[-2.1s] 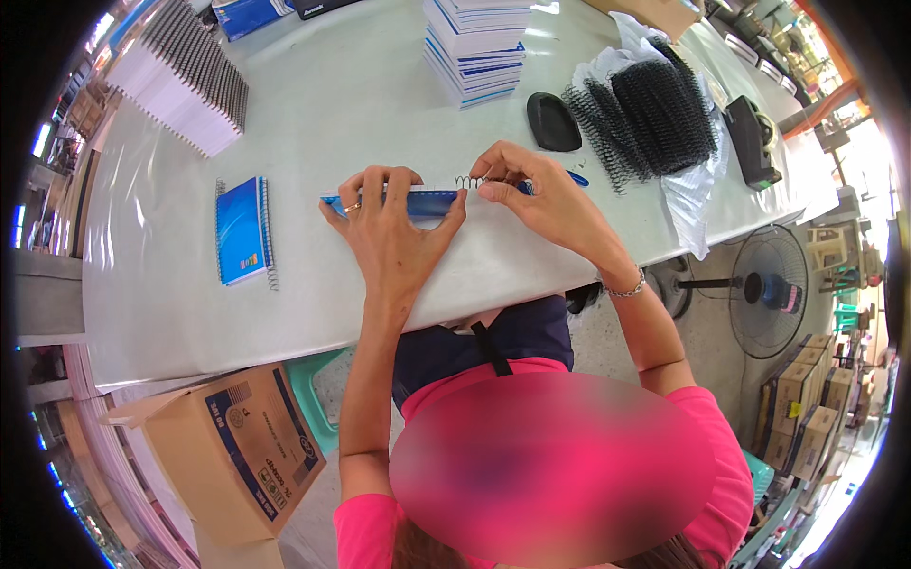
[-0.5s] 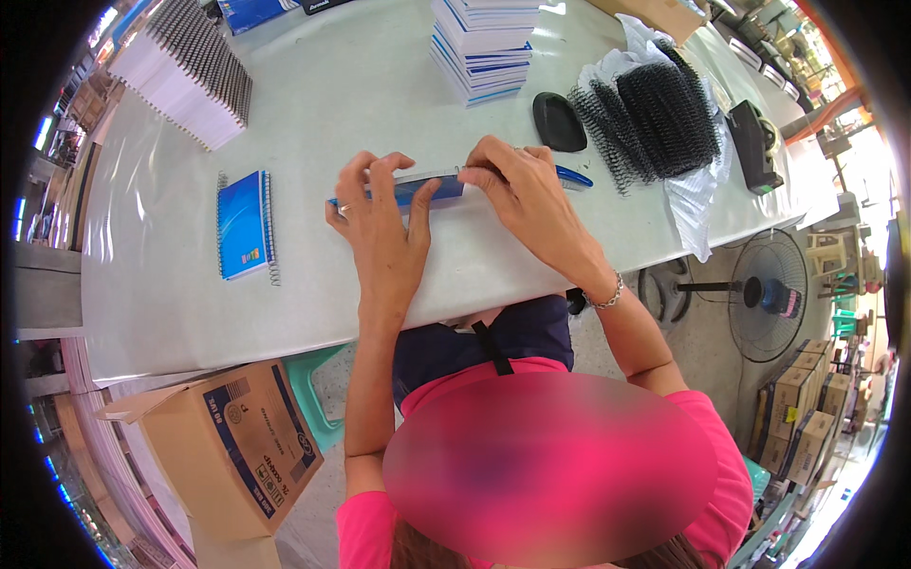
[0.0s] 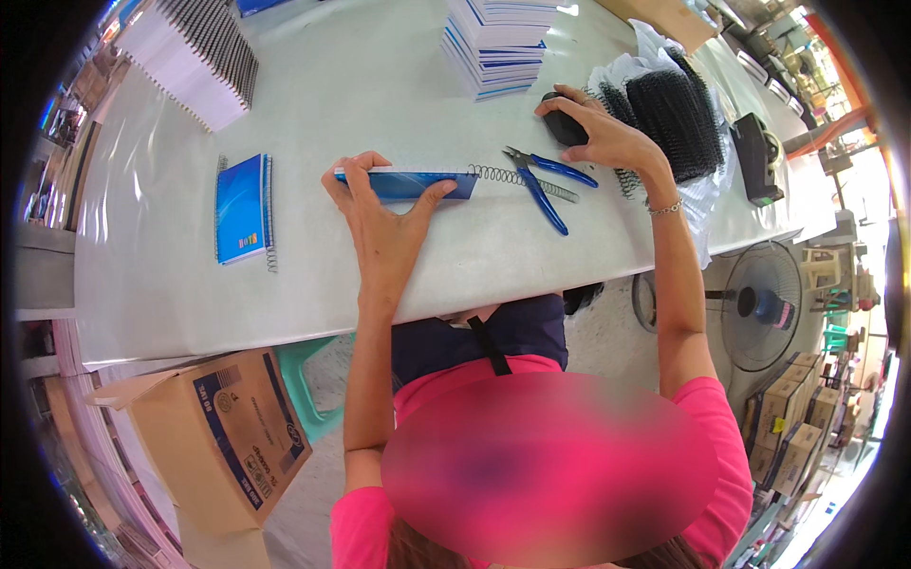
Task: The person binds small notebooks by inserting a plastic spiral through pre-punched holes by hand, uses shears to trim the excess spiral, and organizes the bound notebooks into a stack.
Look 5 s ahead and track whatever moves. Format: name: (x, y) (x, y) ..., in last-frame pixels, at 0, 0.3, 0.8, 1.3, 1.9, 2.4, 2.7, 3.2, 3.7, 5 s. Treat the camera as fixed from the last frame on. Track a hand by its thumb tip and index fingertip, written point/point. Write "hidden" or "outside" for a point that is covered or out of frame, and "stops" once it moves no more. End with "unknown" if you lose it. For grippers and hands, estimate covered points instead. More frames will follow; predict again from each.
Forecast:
small blue notebook: (407, 185) (414, 194) (413, 197) (419, 197) (430, 200) (427, 204) (411, 197) (396, 192) (434, 205) (459, 187)
black spiral coil: (522, 179) (535, 214) (522, 231) (532, 226) (515, 204) (493, 216) (522, 234) (520, 229) (463, 202) (453, 170)
black rubber pad tool: (564, 121) (529, 149) (501, 181) (503, 171) (520, 173) (485, 165) (473, 194) (451, 188) (440, 174) (537, 127)
blue-handled cutting pliers: (541, 176) (541, 176) (541, 176) (541, 176) (541, 176) (541, 176) hidden hidden hidden (444, 245)
left hand: (450, 186)/(379, 162) (456, 205)/(388, 168) (457, 212)/(387, 171) (459, 213)/(395, 168) (458, 211)/(392, 161) (461, 219)/(381, 154) (463, 216)/(378, 149) (465, 222)/(385, 148) (462, 216)/(387, 140) (412, 195)/(413, 176)
right hand: (564, 159)/(542, 111) (558, 187)/(500, 130) (505, 209)/(468, 164) (503, 214)/(476, 151) (550, 187)/(490, 153) (490, 206)/(460, 156) (490, 232)/(443, 164) (465, 226)/(425, 157) (452, 199)/(420, 145) (445, 280)/(449, 215)

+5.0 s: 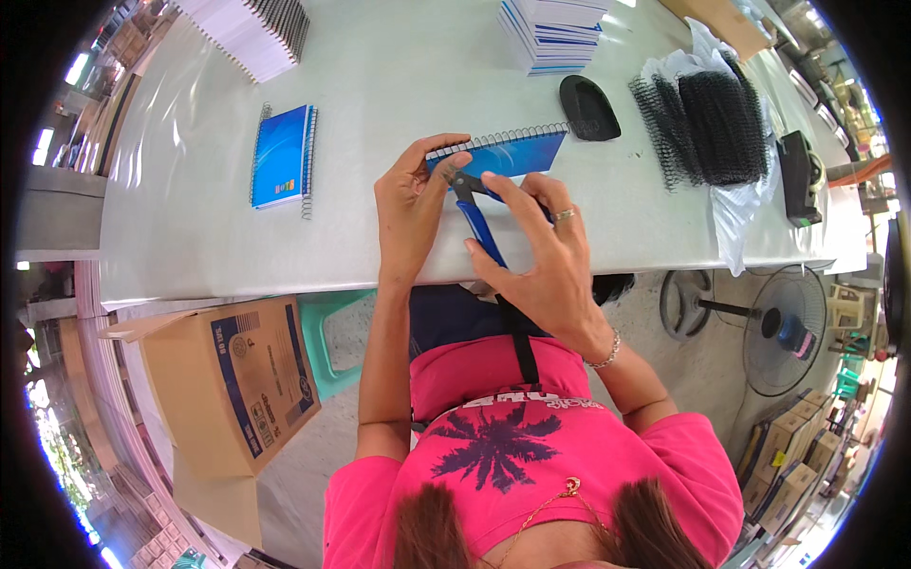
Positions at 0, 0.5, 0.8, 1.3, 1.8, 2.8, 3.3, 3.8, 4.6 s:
small blue notebook: (504, 155) (500, 151) (480, 152) (263, 165) (284, 156) (283, 152) (287, 149) (290, 141) (296, 133)
black spiral coil: (500, 138) (496, 134) (480, 130) (281, 153) (310, 152) (313, 148) hidden hidden hidden
blue-handled cutting pliers: (484, 206) (470, 212) (478, 213) (580, 149) (584, 146) stops
left hand: (456, 158)/(459, 139) (445, 170)/(456, 142) (424, 164)/(432, 142) (240, 104)/(261, 97) (283, 139)/(279, 118) (294, 189)/(273, 160) (300, 183)/(277, 158) (301, 170)/(280, 149) (310, 161)/(280, 135)
right hand: (480, 245)/(492, 179) (460, 244)/(476, 191) (491, 220)/(477, 203) (583, 168)/(587, 137) (586, 170)/(591, 140) (475, 167)/(459, 160) unknown

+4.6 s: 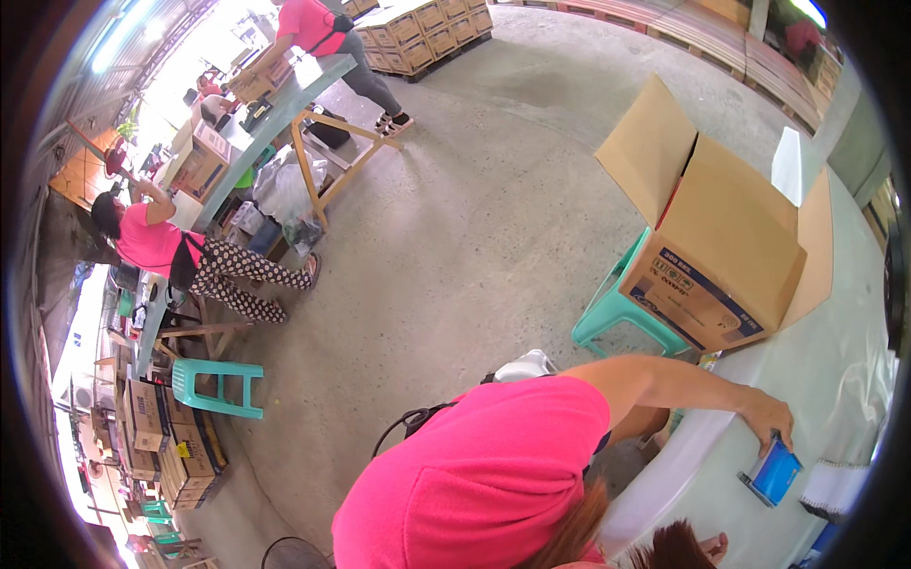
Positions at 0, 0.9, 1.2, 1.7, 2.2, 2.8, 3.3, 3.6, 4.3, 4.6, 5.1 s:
left hand: (757, 464)/(785, 456) (757, 462)/(783, 457) (758, 463)/(784, 461) (759, 465)/(780, 463) (762, 459)/(783, 454) (765, 438)/(781, 437) (759, 440)/(780, 442) (787, 436)/(800, 424) (798, 455)/(805, 435) (802, 443)/(802, 428) (799, 438)/(802, 422)
right hand: (741, 515)/(748, 511) (798, 481)/(797, 477) (794, 487)/(793, 484) (792, 491)/(796, 484) (794, 488)/(796, 486) (791, 476)/(788, 471) (784, 479)/(783, 472) (779, 506)/(785, 506) (773, 475)/(771, 495) (762, 485)/(763, 500) (758, 489)/(764, 502)

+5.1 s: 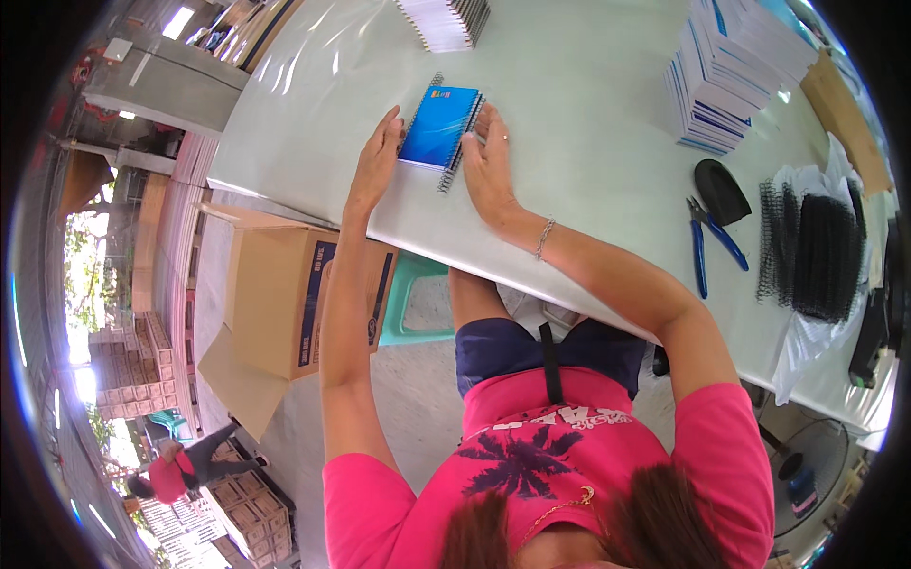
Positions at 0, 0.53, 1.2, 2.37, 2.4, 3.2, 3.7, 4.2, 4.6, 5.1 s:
left hand: (396, 119)/(397, 111) (433, 168)/(407, 125) (435, 168)/(404, 124) (435, 169)/(413, 113) (436, 170)/(414, 113) (434, 168)/(408, 116) (435, 168)/(409, 117) (433, 169)/(408, 117) (437, 166)/(413, 112) (440, 157)/(408, 104)
right hand: (467, 134)/(486, 105) (466, 80)/(463, 75) (465, 84)/(463, 79) (466, 88)/(467, 75) (467, 89)/(467, 75) (468, 88)/(469, 75) (467, 88)/(468, 76) (465, 85)/(467, 73) (467, 84)/(470, 71) (474, 77)/(488, 55)

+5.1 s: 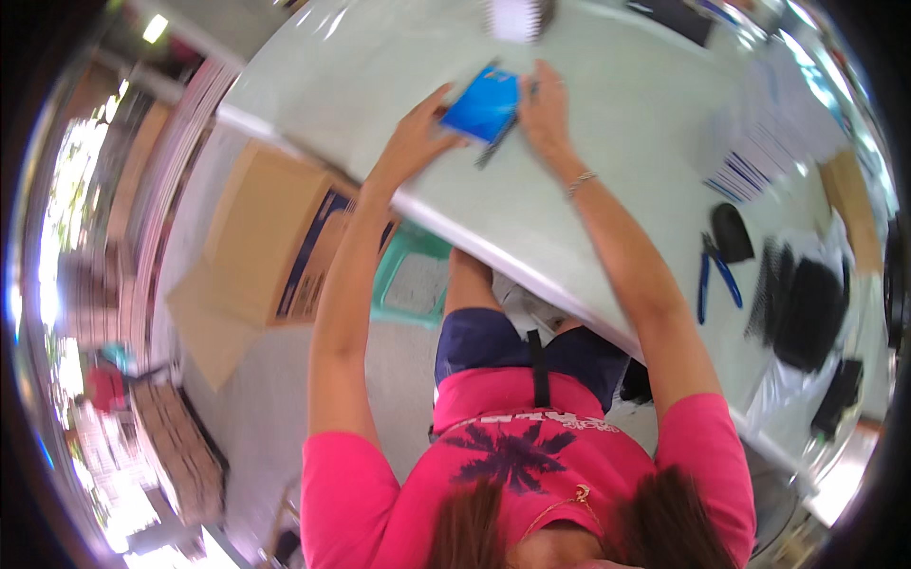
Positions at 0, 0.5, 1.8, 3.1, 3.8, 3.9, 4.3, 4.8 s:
small blue notebook: hidden (823, 83) (826, 88) (636, 210) stops
black spiral coil: hidden hidden hidden hidden (723, 267) (705, 263) (706, 269) (708, 270)
left hand: (470, 141)/(450, 84) (405, 131)/(373, 98) (743, 119)/(758, 66) (662, 259)/(653, 216) (663, 255)/(652, 222) (661, 254)/(654, 223) (661, 253)/(656, 225) (666, 247)/(660, 217)
right hand: (519, 76)/(536, 59) (821, 136)/(833, 121) (845, 101)/(847, 98) (819, 345)/(824, 347) (709, 262)/(716, 253) (691, 259)/(702, 252) (684, 266)/(696, 254) (687, 256)/(692, 255)

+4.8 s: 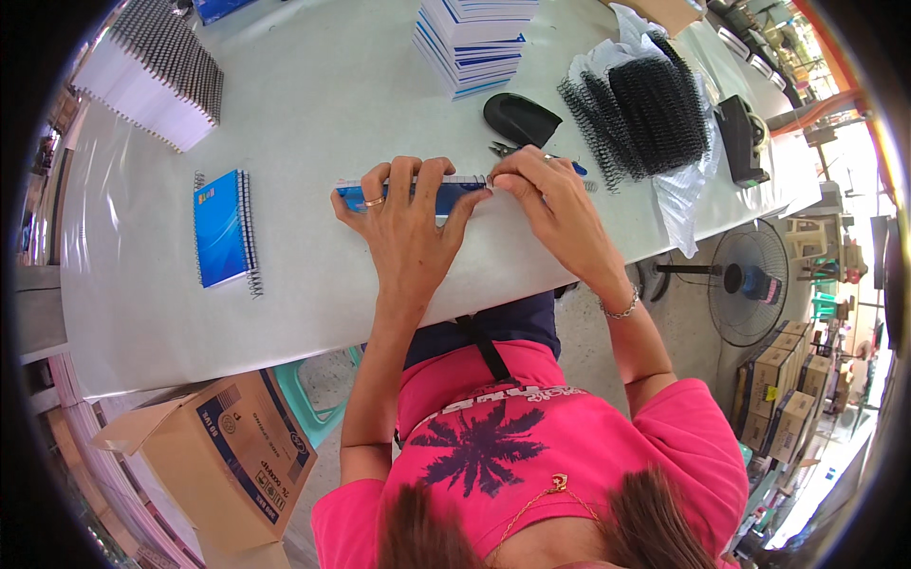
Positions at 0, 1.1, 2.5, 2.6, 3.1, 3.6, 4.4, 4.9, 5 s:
black rubber pad tool: (521, 119) (512, 118) (491, 215) (472, 199) (481, 201) (495, 213) (465, 212) (473, 228) (482, 237)
small blue notebook: (413, 196) (416, 196) (391, 216) (391, 217) (396, 220) (413, 224) (420, 228) (409, 220) (410, 225)
black spiral coil: (534, 182) (536, 199) (520, 254) (522, 259) (495, 244) (506, 248) (513, 253) (506, 257) (502, 260)
left hand: (475, 192)/(446, 173) (457, 205)/(397, 179) (435, 233)/(375, 192) (433, 234)/(371, 194) (441, 235)/(379, 194) (441, 236)/(382, 189) (445, 242)/(383, 179) (438, 243)/(393, 190) (438, 245)/(394, 190)
right hand: (501, 188)/(506, 181) (510, 133)/(517, 109) (533, 246)/(512, 220) (491, 229)/(487, 206) (507, 226)/(497, 208) (523, 253)/(518, 227) (515, 253)/(507, 228) (514, 273)/(506, 240) (512, 272)/(506, 239)

